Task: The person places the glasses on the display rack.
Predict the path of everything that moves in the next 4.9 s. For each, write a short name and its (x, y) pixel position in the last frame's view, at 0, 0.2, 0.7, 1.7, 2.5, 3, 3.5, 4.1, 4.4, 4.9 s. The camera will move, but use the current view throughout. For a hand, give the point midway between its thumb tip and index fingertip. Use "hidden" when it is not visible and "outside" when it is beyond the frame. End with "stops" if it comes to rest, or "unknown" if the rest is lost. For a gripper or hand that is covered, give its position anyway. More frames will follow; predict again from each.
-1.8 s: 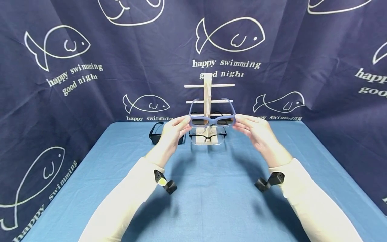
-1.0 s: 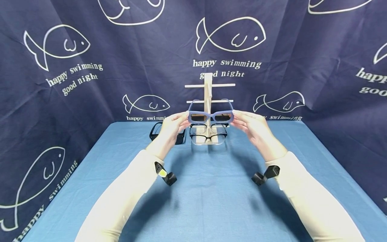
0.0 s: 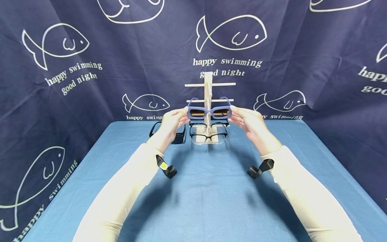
left hand: (191, 109) (191, 108) (192, 108) (187, 111) (180, 123) (173, 127) (165, 131) (157, 137) stops
right hand: (236, 108) (235, 107) (235, 106) (237, 110) (239, 116) (235, 120) (228, 127) (219, 133) (212, 137) (204, 143)

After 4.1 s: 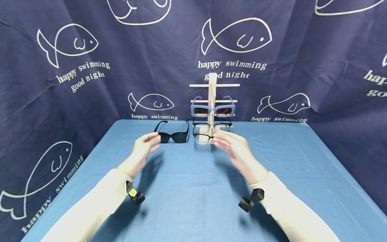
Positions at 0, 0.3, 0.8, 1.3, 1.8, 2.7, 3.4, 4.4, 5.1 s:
right hand: (223, 133) (215, 136) (207, 143) (200, 144) (192, 143) (187, 137) (188, 134) (189, 133) (184, 136)

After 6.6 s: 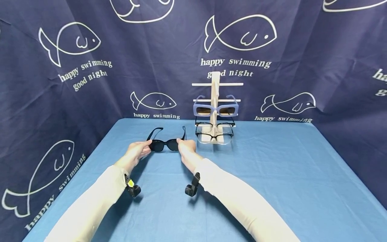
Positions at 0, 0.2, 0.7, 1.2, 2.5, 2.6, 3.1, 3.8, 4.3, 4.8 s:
black sunglasses: (166, 144) (165, 144) (163, 142) (161, 138) (156, 120) (156, 119) (159, 109) (170, 97) (178, 88) (189, 84)
left hand: (153, 142) (152, 142) (150, 141) (148, 137) (139, 120) (139, 119) (142, 110) (153, 96) (159, 89) (169, 86)
right hand: (183, 141) (183, 140) (179, 139) (179, 134) (177, 115) (177, 113) (180, 103) (193, 89) (202, 79) (213, 74)

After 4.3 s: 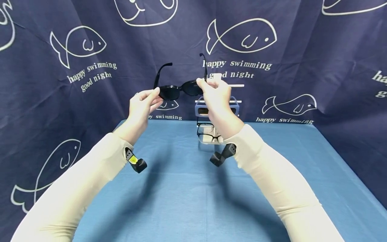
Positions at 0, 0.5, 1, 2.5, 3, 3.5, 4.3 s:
black sunglasses: (181, 89) (191, 85) (203, 85) (217, 93) stops
left hand: (163, 90) (172, 87) (182, 87) (198, 90) (199, 92) (200, 93) unknown
right hand: (204, 80) (215, 76) (224, 76) (242, 85) stops

